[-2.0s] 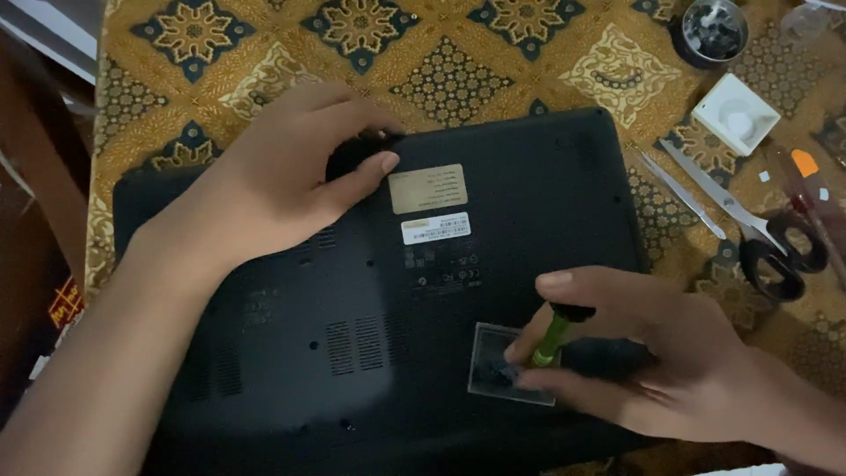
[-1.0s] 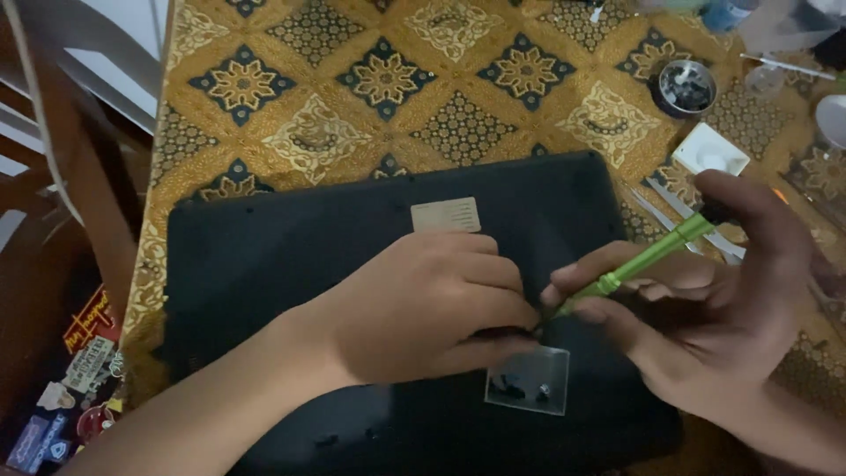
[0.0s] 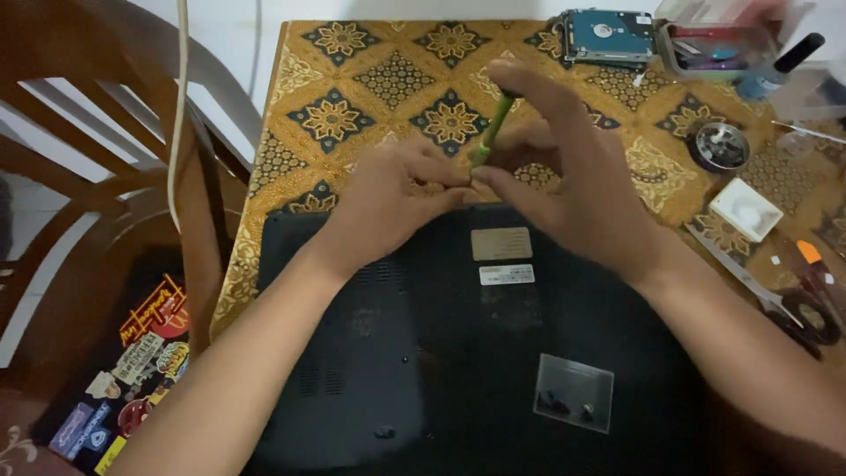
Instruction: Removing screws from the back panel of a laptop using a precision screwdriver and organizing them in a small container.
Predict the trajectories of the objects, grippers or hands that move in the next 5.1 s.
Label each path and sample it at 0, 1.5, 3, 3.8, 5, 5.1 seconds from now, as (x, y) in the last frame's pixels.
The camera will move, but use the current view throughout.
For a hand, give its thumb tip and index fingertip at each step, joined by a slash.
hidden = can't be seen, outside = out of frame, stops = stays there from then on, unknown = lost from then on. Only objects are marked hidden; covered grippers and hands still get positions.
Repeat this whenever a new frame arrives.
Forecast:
green precision screwdriver: (493, 131) (490, 170) (491, 172) (488, 168) (606, 332) (605, 333)
left hand: (473, 193)/(477, 184) (423, 189)/(441, 210) (424, 192)/(442, 209) (423, 189)/(447, 207) (432, 193)/(457, 202) (431, 193)/(458, 204)
right hand: (479, 178)/(504, 78) (483, 200)/(480, 135) (486, 199)/(491, 128) (481, 203)/(487, 131) (603, 374)/(618, 281) (602, 371)/(615, 282)

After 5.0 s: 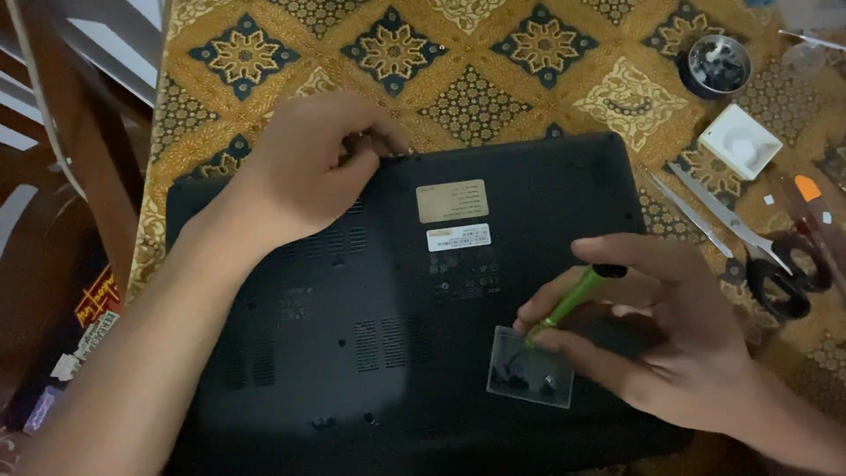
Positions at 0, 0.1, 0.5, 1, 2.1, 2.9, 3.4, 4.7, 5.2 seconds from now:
green precision screwdriver: (570, 301) (568, 303) (562, 301) (611, 284) (417, 169) (210, 115) (173, 133) (190, 158) (213, 132)
tiny black screw: hidden hidden (503, 370) (502, 346) (363, 227) (244, 176) (216, 183) hidden hidden
left hand: (368, 143)/(403, 153) (367, 143)/(403, 155) (375, 144)/(405, 154) (472, 368)/(509, 301) (375, 240)/(380, 231) (205, 178)/(266, 177) (168, 196)/(244, 184) (201, 228)/(185, 170) (201, 227)/(188, 172)
right hand: (566, 347)/(583, 242) (565, 344)/(578, 243) (565, 342)/(580, 240) (610, 320)/(683, 209) (395, 221)/(378, 79) (252, 153)/(143, 59) (224, 168)/(93, 79) (234, 192)/(125, 114) (220, 181)/(160, 88)

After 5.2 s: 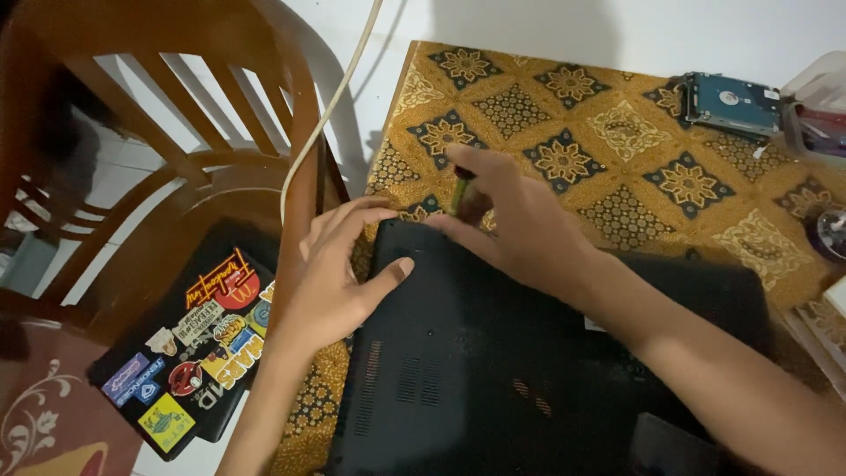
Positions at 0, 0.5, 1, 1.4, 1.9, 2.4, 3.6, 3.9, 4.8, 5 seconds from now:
green precision screwdriver: (459, 196) (453, 207) (438, 201) (455, 202) (447, 207) (466, 179) (726, 435) (737, 427) (839, 425) (837, 435)
left hand: (409, 259)/(403, 214) (409, 258)/(402, 214) (408, 258)/(399, 215) (409, 258)/(399, 215) (410, 260)/(401, 215) (409, 258)/(399, 216) (398, 248)/(388, 207) (390, 247)/(377, 209) (704, 454)/(691, 442) (689, 454)/(678, 437)
right hand: (440, 229)/(445, 161) (452, 235)/(440, 169) (446, 233)/(426, 164) (440, 229)/(445, 188) (450, 233)/(437, 173) (457, 208)/(477, 151) (712, 471)/(780, 405) (725, 461)/(797, 392) (783, 452)/outside (772, 461)/outside

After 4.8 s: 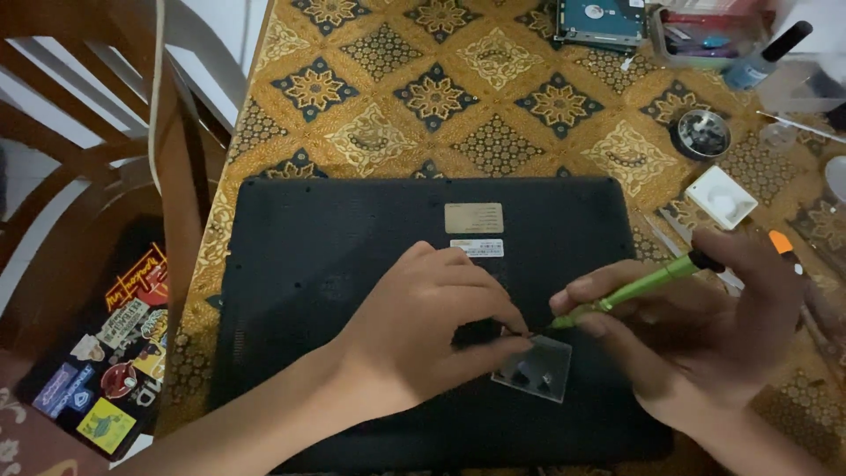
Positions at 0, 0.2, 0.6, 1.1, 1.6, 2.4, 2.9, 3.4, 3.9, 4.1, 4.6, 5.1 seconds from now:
green precision screwdriver: (624, 294) (625, 303) (603, 321) (597, 336) (587, 338) (586, 342) (585, 341) (582, 338) (278, 140) (203, 133) (195, 123) (204, 135)
tiny black screw: (530, 335) (527, 334) (514, 334) (504, 337) (497, 335) (497, 333) (496, 331) hidden hidden hidden (224, 173) hidden
left hand: (528, 345)/(525, 337) (521, 349)/(514, 336) (517, 340)/(503, 335) (509, 335)/(497, 334) (502, 329)/(483, 333) (499, 346)/(488, 340) (492, 338)/(491, 331) (486, 333)/(479, 328) (276, 209)/(275, 203) (244, 191)/(237, 181) (238, 184)/(242, 176) (215, 199)/(247, 181)
right hand: (600, 331)/(698, 248) (592, 340)/(689, 259) (661, 285)/(572, 284) (627, 324)/(556, 310) (551, 355)/(534, 313) (590, 349)/(545, 324) (627, 330)/(553, 320) (545, 365)/(525, 304) (245, 184)/(275, 155) (217, 178)/(182, 92) (220, 164)/(164, 76) (231, 170)/(170, 97)

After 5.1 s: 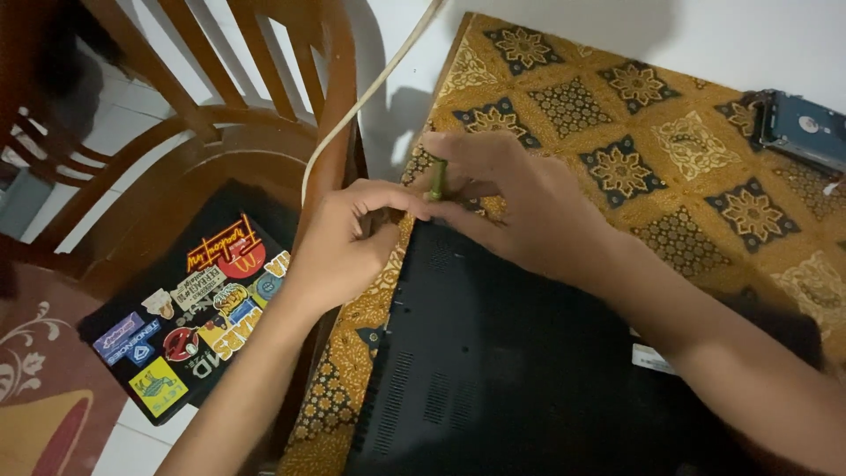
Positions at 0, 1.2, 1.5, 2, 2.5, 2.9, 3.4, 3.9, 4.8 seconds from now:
green precision screwdriver: (436, 180) (434, 186) (438, 186) (430, 181) (432, 183) (428, 185) (443, 179) (568, 168) (506, 217)
left hand: (388, 228)/(430, 221) (419, 254)/(422, 209) (422, 254)/(425, 204) (422, 252)/(431, 215) stops
right hand: (436, 214)/(433, 142) (415, 209)/(429, 176) (412, 206)/(430, 174) (436, 208)/(429, 138) (419, 210)/(426, 151) (426, 214)/(425, 158) (438, 207)/(458, 147) (526, 217)/(598, 121) (511, 243)/(509, 180)

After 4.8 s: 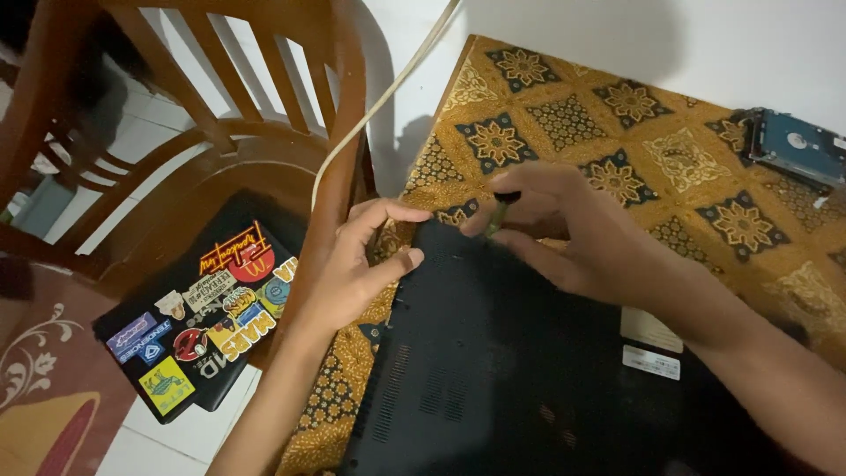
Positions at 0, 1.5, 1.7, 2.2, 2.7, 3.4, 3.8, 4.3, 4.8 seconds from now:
green precision screwdriver: (497, 217) (615, 173) (668, 233) (696, 248) (672, 261) outside outside outside outside
left hand: (419, 251)/(428, 221) (420, 248)/(430, 218) (421, 248)/(430, 218) (420, 247)/(428, 222) (416, 246)/(425, 220) (408, 242)/(414, 216) (408, 243)/(412, 218) (406, 237)/(411, 213) (526, 203)/(507, 224)
right hand: (503, 243)/(498, 181) (588, 220)/(656, 122) (647, 256)/(661, 227) (683, 280)/(749, 214) (676, 282)/(708, 242) outside outside outside outside

